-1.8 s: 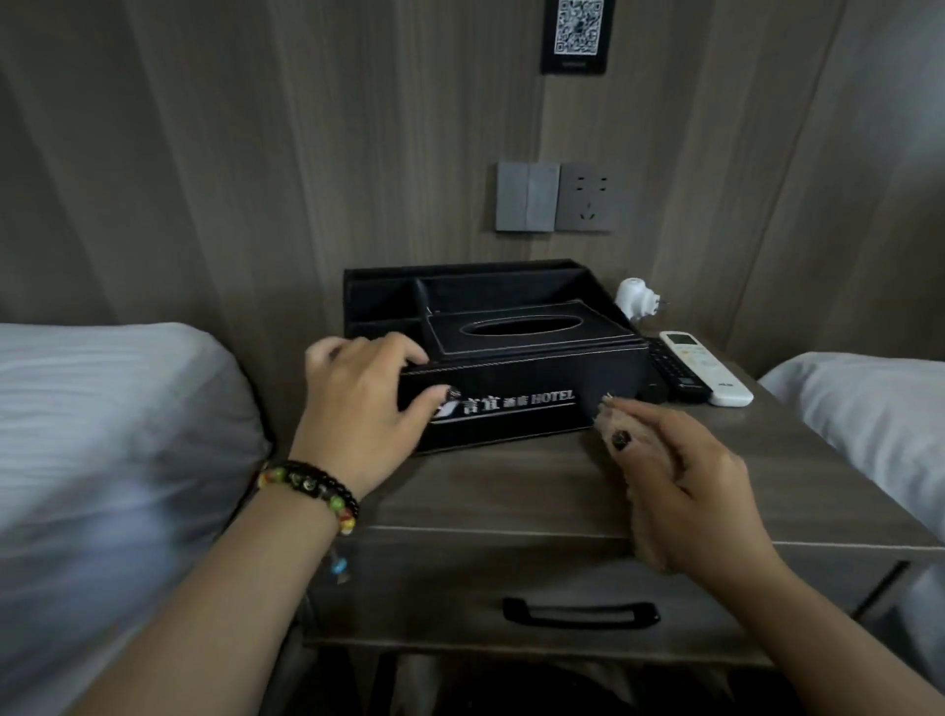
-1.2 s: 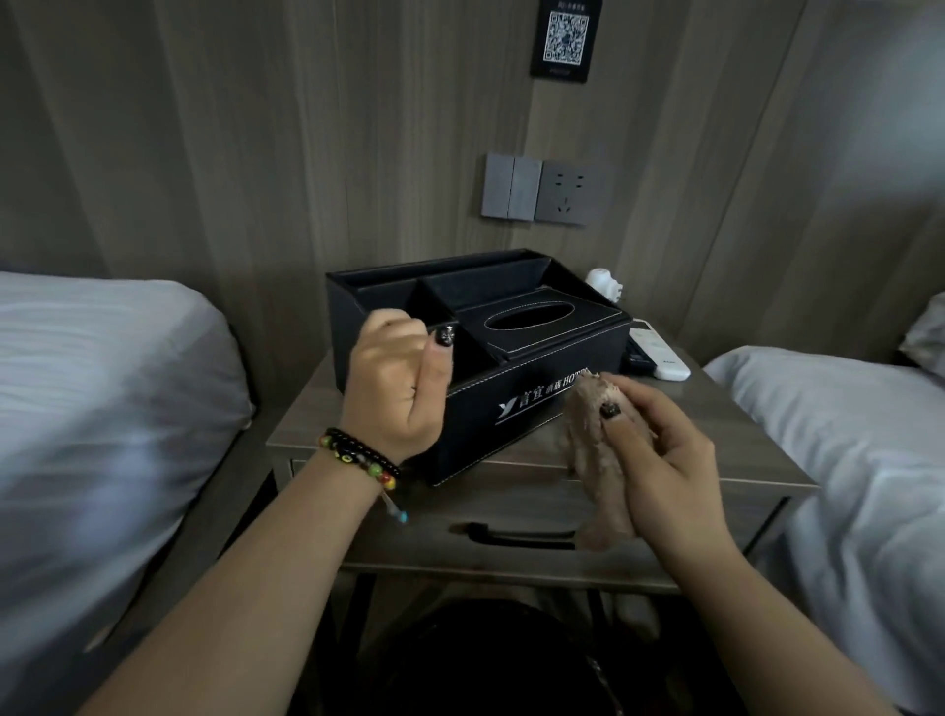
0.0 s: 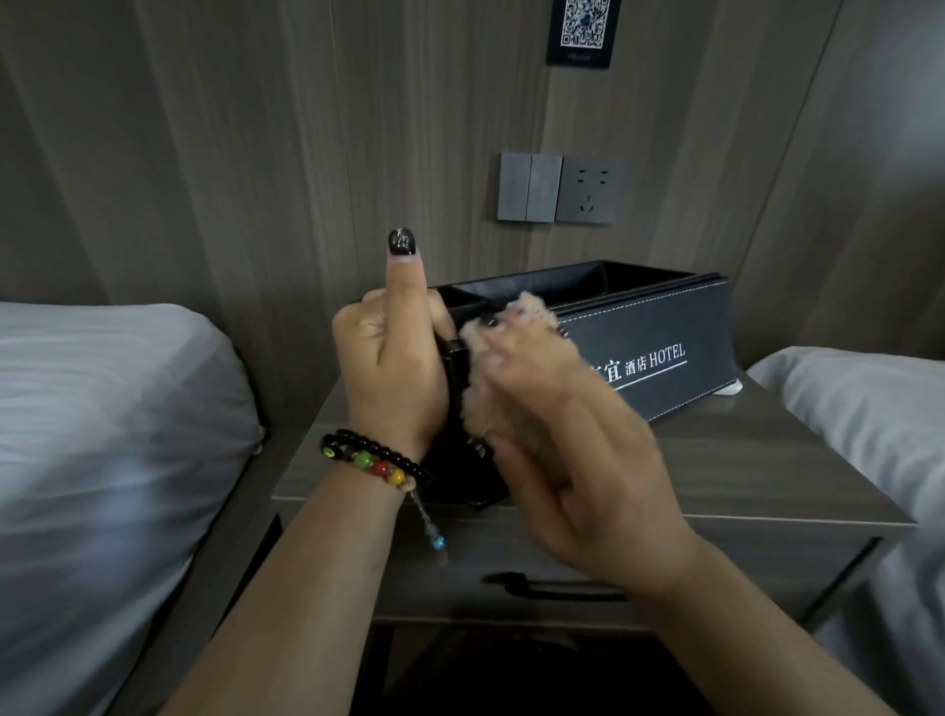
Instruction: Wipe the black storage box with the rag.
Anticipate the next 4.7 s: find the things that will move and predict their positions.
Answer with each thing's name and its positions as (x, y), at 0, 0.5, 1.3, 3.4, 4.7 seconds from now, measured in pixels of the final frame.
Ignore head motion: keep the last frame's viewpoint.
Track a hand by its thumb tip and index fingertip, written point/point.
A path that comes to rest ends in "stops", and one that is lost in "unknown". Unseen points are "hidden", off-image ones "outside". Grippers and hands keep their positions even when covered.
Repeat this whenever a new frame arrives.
black leather storage box: (569, 362) (569, 364) (576, 368) (471, 416) (506, 379)
beige fluffy rag: (502, 376) (559, 364) (568, 363) (544, 427) (657, 355)
left hand: (407, 248)/(459, 357) (407, 239)/(469, 345) (410, 251)/(470, 356) (363, 390)/(310, 464) (496, 316)/(426, 310)
right hand: (501, 406)/(491, 343) (550, 385)/(554, 326) (576, 391)/(576, 332) (539, 454)/(541, 402) (647, 352)/(665, 296)

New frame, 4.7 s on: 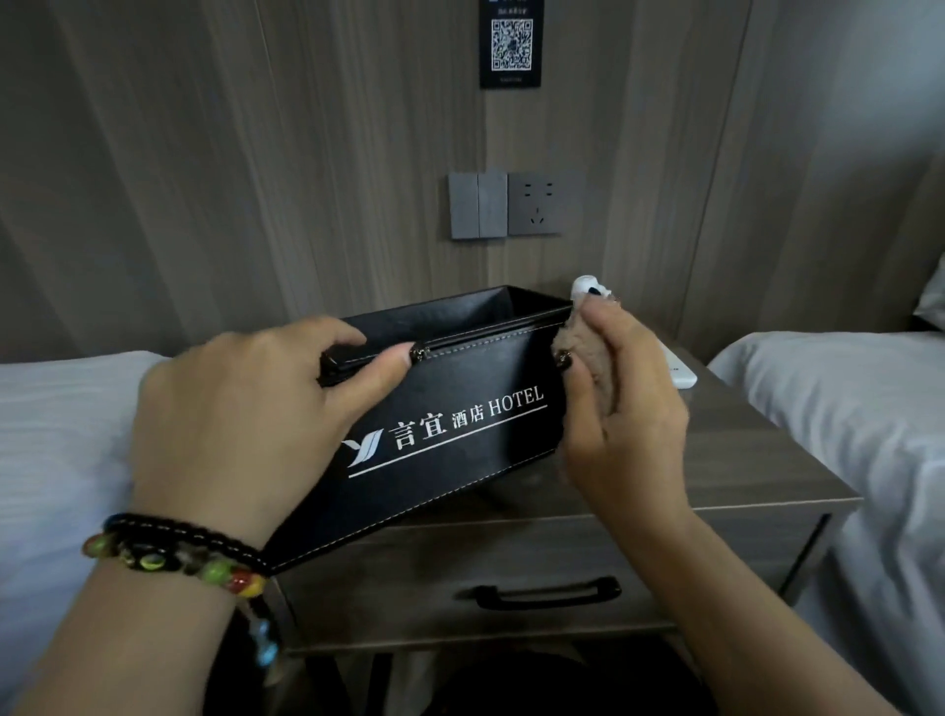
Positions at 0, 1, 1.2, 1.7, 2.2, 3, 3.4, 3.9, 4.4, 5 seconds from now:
black leather storage box: (436, 402) (406, 417) (403, 415) (383, 418) (404, 399) (453, 329) (427, 340) (457, 334) (458, 340) (460, 370)
beige fluffy rag: (586, 362) (585, 385) (599, 425) (578, 480) (589, 486) (419, 295) (540, 291) (444, 348) (450, 387) (591, 331)
left hand: (410, 345)/(359, 341) (386, 372)/(368, 376) (323, 373)/(325, 404) (436, 395)/(414, 373) (455, 366)/(442, 421) (346, 249)/(382, 292) (357, 243)/(404, 297) (361, 246)/(397, 287) (358, 246)/(397, 292) (386, 298)/(420, 336)
right hand: (577, 360)/(588, 306) (585, 372)/(590, 323) (631, 353)/(616, 332) (599, 414)/(571, 396) (608, 407)/(592, 381) (403, 327)/(382, 261) (527, 255)/(532, 206) (422, 381)/(403, 331) (402, 437)/(395, 386) (591, 300)/(597, 258)

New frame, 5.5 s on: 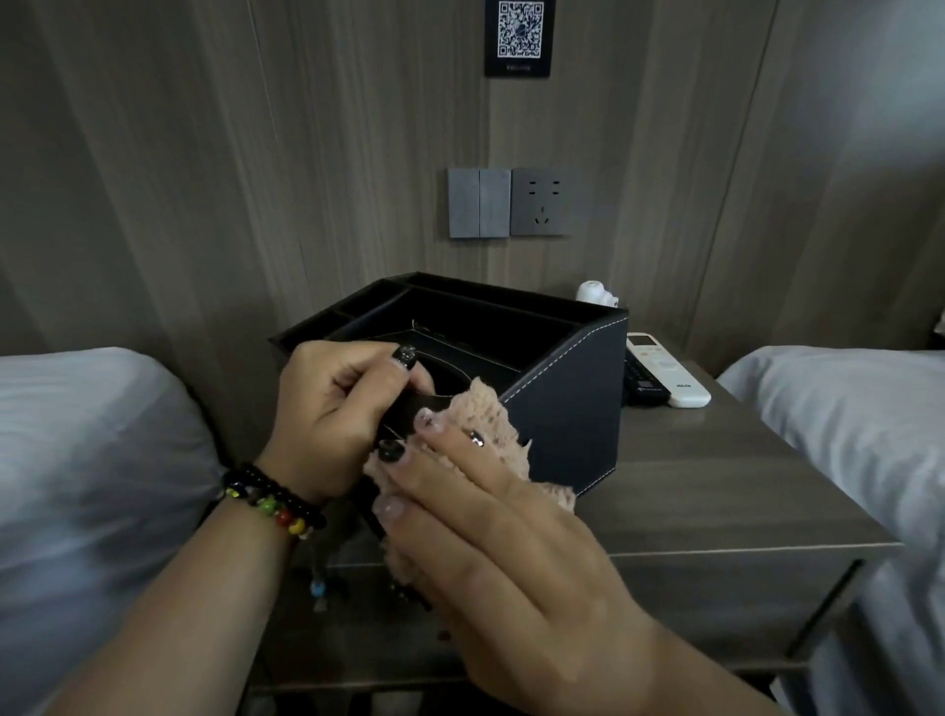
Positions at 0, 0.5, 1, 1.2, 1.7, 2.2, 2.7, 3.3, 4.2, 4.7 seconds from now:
black leather storage box: (465, 391) (451, 435) (445, 416) (461, 403) (406, 429) (374, 393) (347, 391) (356, 401) (350, 434) (347, 454)
beige fluffy rag: (472, 450) (639, 441) (643, 485) (629, 500) (539, 511) (477, 442) (286, 335) (408, 335) (303, 422) (458, 452)
left hand: (403, 347)/(431, 396) (448, 404)/(428, 441) (566, 398)/(553, 428) (514, 392)/(493, 426) (423, 383)/(411, 426) (207, 266)/(293, 349) (157, 242)/(214, 350) (165, 244)/(253, 342) (178, 296)/(234, 376) (246, 364)/(232, 454)
right hand: (418, 534)/(392, 471) (651, 384)/(643, 335) (651, 411)/(629, 386) (628, 418)/(606, 391) (537, 427)/(521, 399) (469, 409)/(456, 334) (286, 332)/(261, 264) (378, 287)/(365, 225) (287, 463)/(285, 379) (460, 432)/(488, 375)

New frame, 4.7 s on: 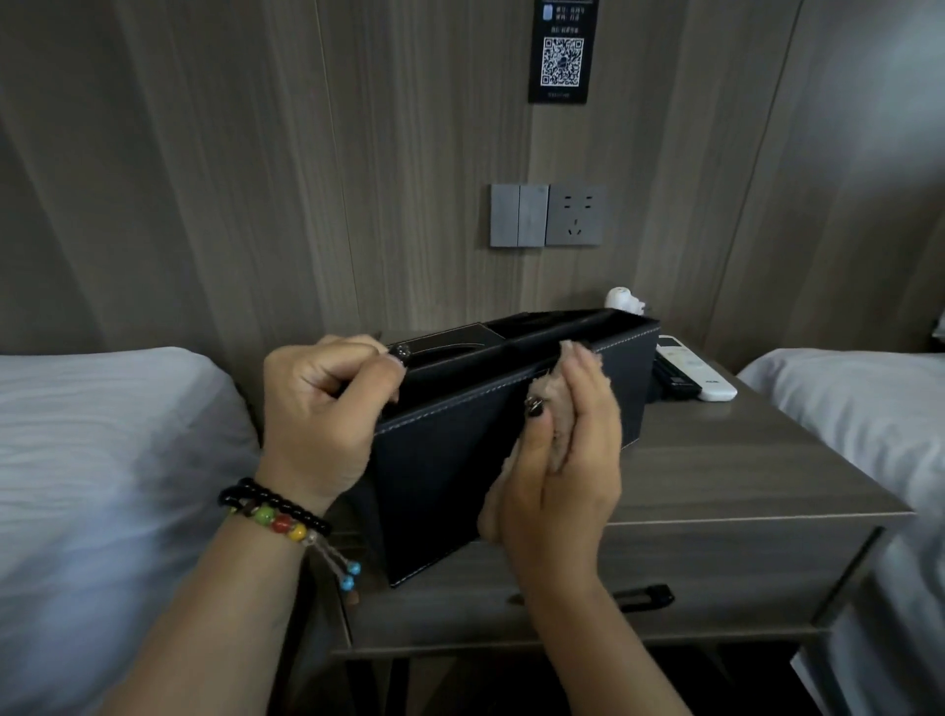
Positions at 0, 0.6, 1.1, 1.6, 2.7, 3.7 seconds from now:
black leather storage box: (480, 421) (485, 415) (476, 415) (477, 425) (447, 428) (479, 399)
beige fluffy rag: (543, 428) (600, 404) (594, 417) (594, 409) (625, 438) (589, 434)
left hand: (396, 348)/(392, 419) (513, 378)/(447, 423) (479, 307)/(408, 360) (474, 315)/(422, 371) (378, 348)/(321, 414) (511, 332)/(487, 405)
right hand: (545, 411)/(568, 363) (623, 369)/(637, 333) (607, 396)/(617, 346) (612, 376)/(618, 333) (662, 375)/(644, 353) (608, 363)/(604, 328)

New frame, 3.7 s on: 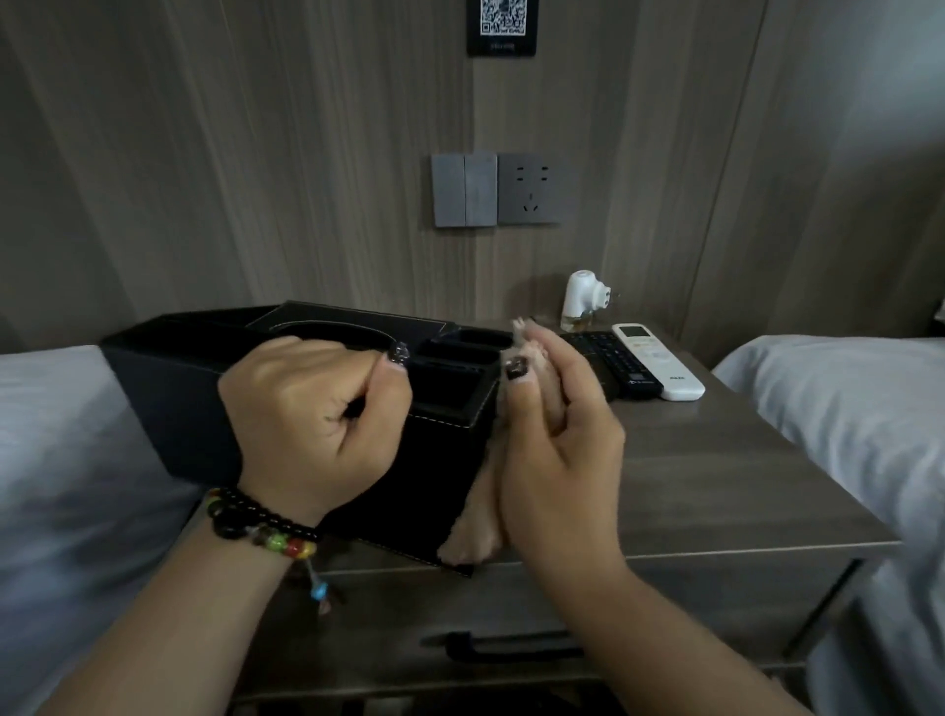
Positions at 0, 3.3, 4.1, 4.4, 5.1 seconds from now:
black leather storage box: (340, 421) (351, 438) (392, 434) (432, 447) (303, 471)
beige fluffy rag: (495, 458) (525, 400) (550, 462) (591, 564) (571, 566)
left hand: (382, 334)/(355, 427) (257, 307)/(316, 374) (326, 336)/(367, 394) (331, 371)/(293, 458) (412, 438)/(364, 537)
right hand: (519, 368)/(517, 324) (536, 366)/(542, 306) (595, 381)/(577, 383) (628, 443)/(592, 437) (572, 455)/(549, 402)

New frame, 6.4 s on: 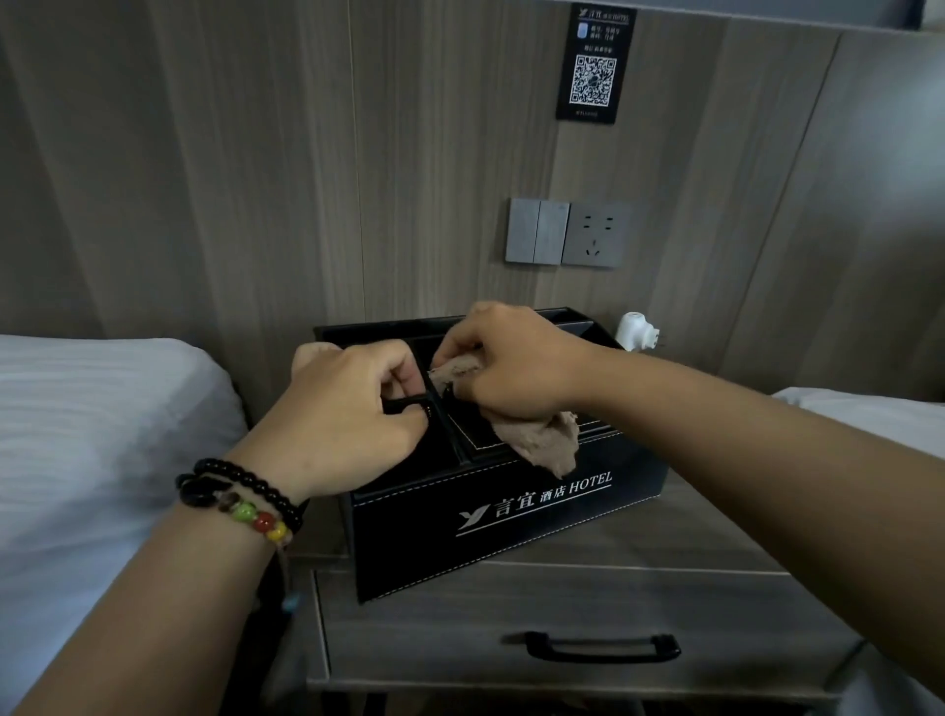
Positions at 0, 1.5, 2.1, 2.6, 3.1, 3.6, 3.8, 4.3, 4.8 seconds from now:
beige fluffy rag: (520, 421) (636, 411) (533, 412) (609, 442) (574, 373) (442, 385) (532, 379) (611, 331) (417, 345)
left hand: (428, 407)/(421, 405) (427, 417)/(419, 404) (428, 416)/(417, 402) (425, 417)/(425, 406) (340, 356)/(331, 326) (353, 361)/(363, 326) (356, 365)/(368, 336) (360, 370)/(384, 345) (367, 370)/(349, 334)
right hand: (452, 369)/(424, 367) (575, 346)/(587, 361) (474, 353)/(457, 350) (573, 393)/(544, 389) (546, 298)/(520, 284) (377, 337)/(340, 328) (476, 327)/(447, 325) (577, 285)/(562, 285) (355, 298)/(339, 295)

